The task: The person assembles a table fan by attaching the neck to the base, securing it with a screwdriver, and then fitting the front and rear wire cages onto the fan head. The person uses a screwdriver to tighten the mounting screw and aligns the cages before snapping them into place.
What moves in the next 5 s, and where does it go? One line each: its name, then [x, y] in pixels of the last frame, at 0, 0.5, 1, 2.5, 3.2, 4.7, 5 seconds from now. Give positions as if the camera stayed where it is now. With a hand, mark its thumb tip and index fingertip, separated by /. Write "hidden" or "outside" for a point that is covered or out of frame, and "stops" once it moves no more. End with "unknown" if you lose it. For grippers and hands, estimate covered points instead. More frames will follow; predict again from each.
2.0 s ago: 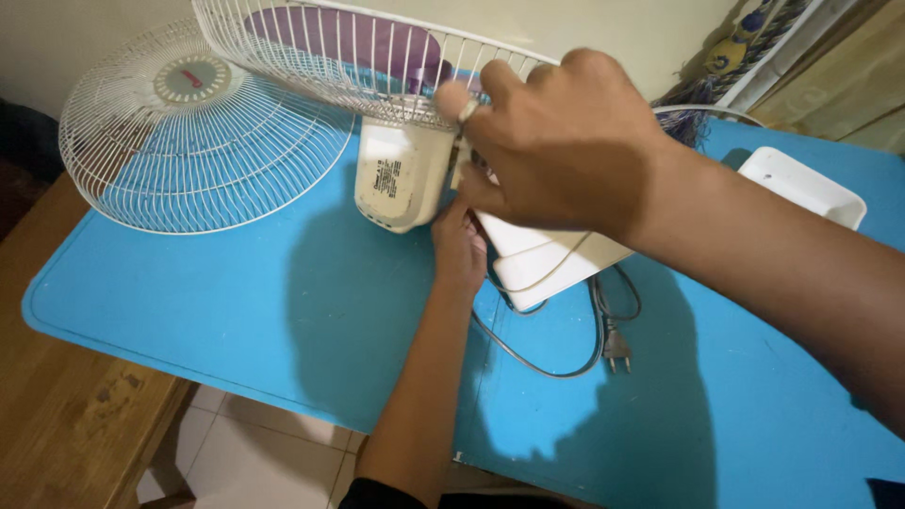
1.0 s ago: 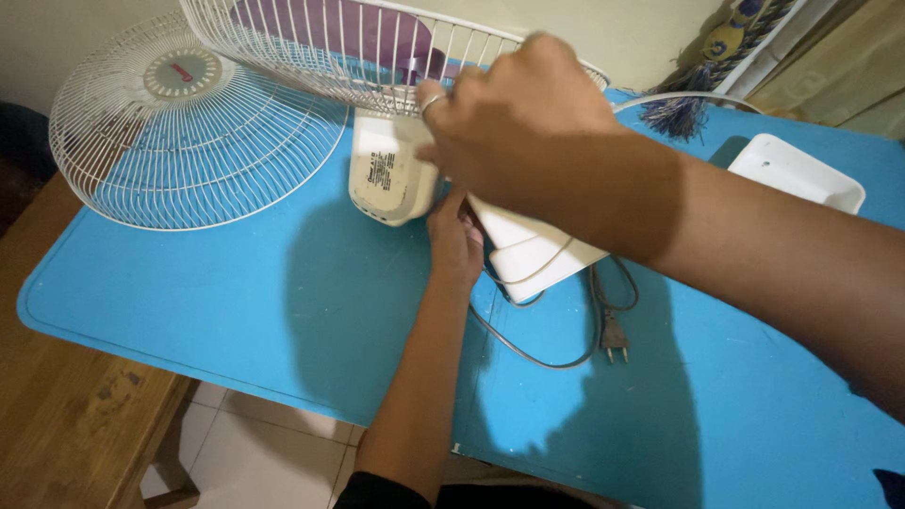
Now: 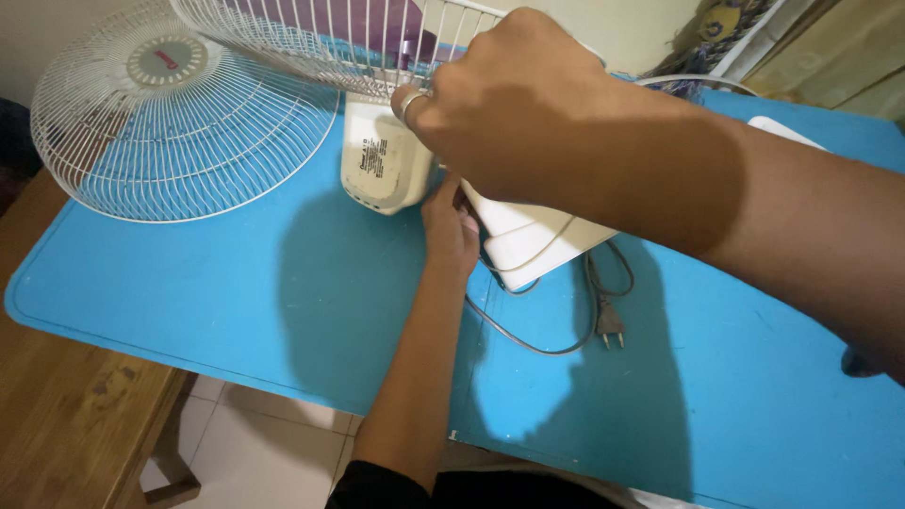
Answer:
white table fan with purple blades: [421, 136] [426, 138] [432, 134] [435, 132] [442, 136] [430, 144] [429, 140]
screwdriver with stars-and-stripes handle: hidden hidden hidden [605, 153] [599, 144] [537, 140] [500, 139]
left hand: [451, 172]/[464, 167] [455, 166]/[467, 161] [450, 167]/[465, 160] [457, 165]/[467, 171] [459, 165]/[475, 160] [425, 170]/[457, 152] [426, 171]/[456, 155]
right hand: [471, 130]/[430, 88] [457, 118]/[437, 85] [511, 135]/[489, 119] [660, 140]/[646, 133] [637, 144]/[629, 134] [534, 171]/[553, 111] [498, 163]/[509, 114]

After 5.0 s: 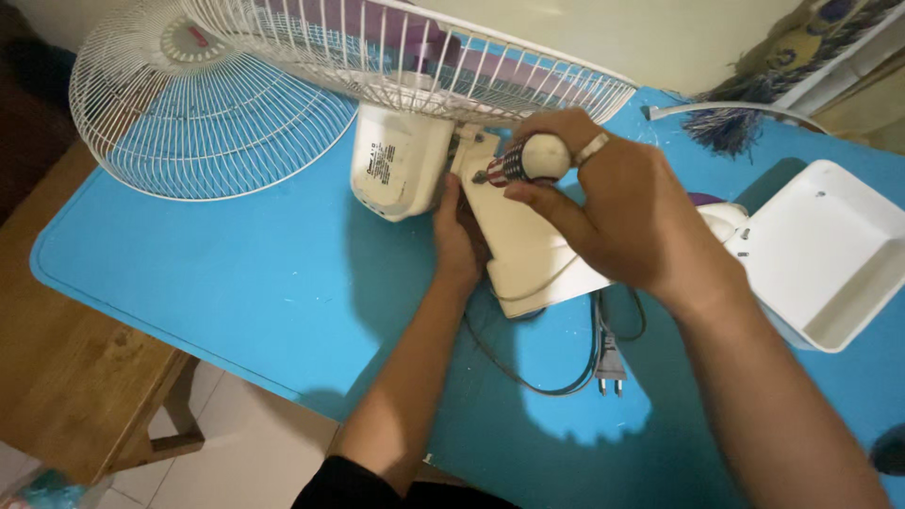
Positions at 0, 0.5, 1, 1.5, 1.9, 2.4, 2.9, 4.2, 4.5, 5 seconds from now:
white table fan with purple blades: [455, 144] [456, 144] [453, 142] [454, 128] [437, 131] [436, 129] [444, 127] [464, 145] stops
screwdriver with stars-and-stripes handle: [518, 164] [502, 145] [462, 169] [447, 206] hidden hidden hidden [587, 179] [824, 158] [664, 264]
left hand: [447, 177]/[482, 162] [450, 179]/[483, 165] [455, 182]/[481, 168] [468, 183]/[482, 169] [459, 177]/[480, 166] [453, 174]/[483, 169] [461, 170]/[483, 187] [471, 177]/[490, 169] [469, 159]/[482, 158] [449, 220]/[445, 205]
right hand: [513, 191]/[531, 137] [478, 179]/[500, 124] [454, 207]/[470, 143] [442, 229]/[448, 182] [434, 162]/[428, 91] [481, 171]/[465, 137] [475, 148]/[445, 99] [647, 177]/[649, 148] [853, 204]/[846, 188] [683, 270]/[699, 248]

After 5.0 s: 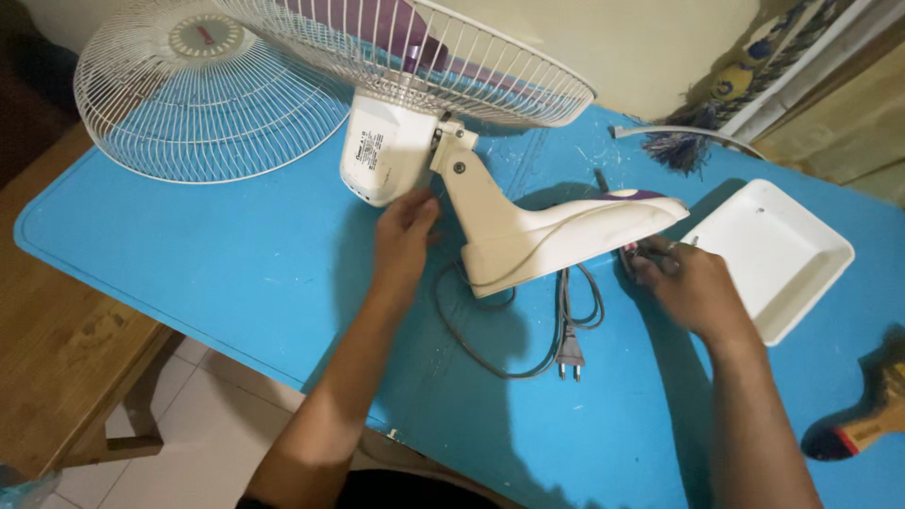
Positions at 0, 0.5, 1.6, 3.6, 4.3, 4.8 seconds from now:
white table fan with purple blades: [444, 139] [454, 138] [508, 43] [509, 54] [498, 78] [451, 64]
screwdriver with stars-and-stripes handle: [626, 252] [640, 209] stops
left hand: [432, 203]/[429, 192] [450, 157]/[344, 86] outside outside [465, 229]/[455, 153] [429, 211]/[424, 131]
right hand: [643, 257]/[658, 239] [638, 64]/[619, 91] [582, 175]/[649, 110] [463, 221]/[496, 172] [537, 178]/[533, 162] [503, 100]/[533, 47]

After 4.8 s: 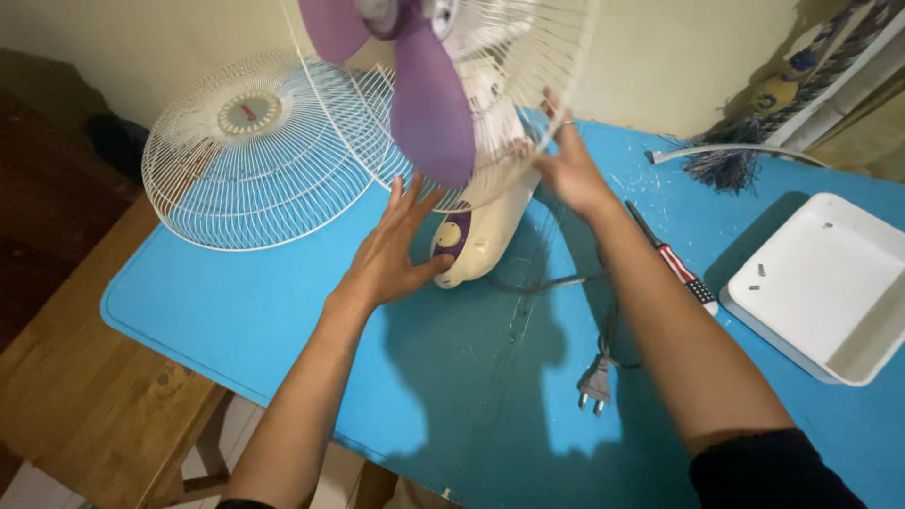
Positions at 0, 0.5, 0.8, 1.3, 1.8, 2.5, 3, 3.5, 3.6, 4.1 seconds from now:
white table fan with purple blades: [464, 120] [418, 99] [419, 100] [416, 101] [494, 87] [530, 89] [532, 89] [513, 80] [505, 83] [497, 88]
left hand: [448, 266]/[438, 188] [443, 244]/[430, 174] [445, 249]/[432, 181] [443, 244]/[428, 185] [326, 159]/[282, 117] [378, 202]/[342, 150] [476, 231]/[435, 147] [435, 179]/[421, 136] [434, 176]/[419, 140] [464, 199]/[446, 165]
right hand: [517, 148]/[545, 94] [477, 158]/[496, 114] [463, 155]/[503, 109] [469, 139]/[482, 105] [495, 133]/[514, 101] [486, 147]/[504, 116] [534, 138]/[541, 112] [524, 136]/[539, 108] [523, 139]/[538, 109] [519, 142]/[538, 107]

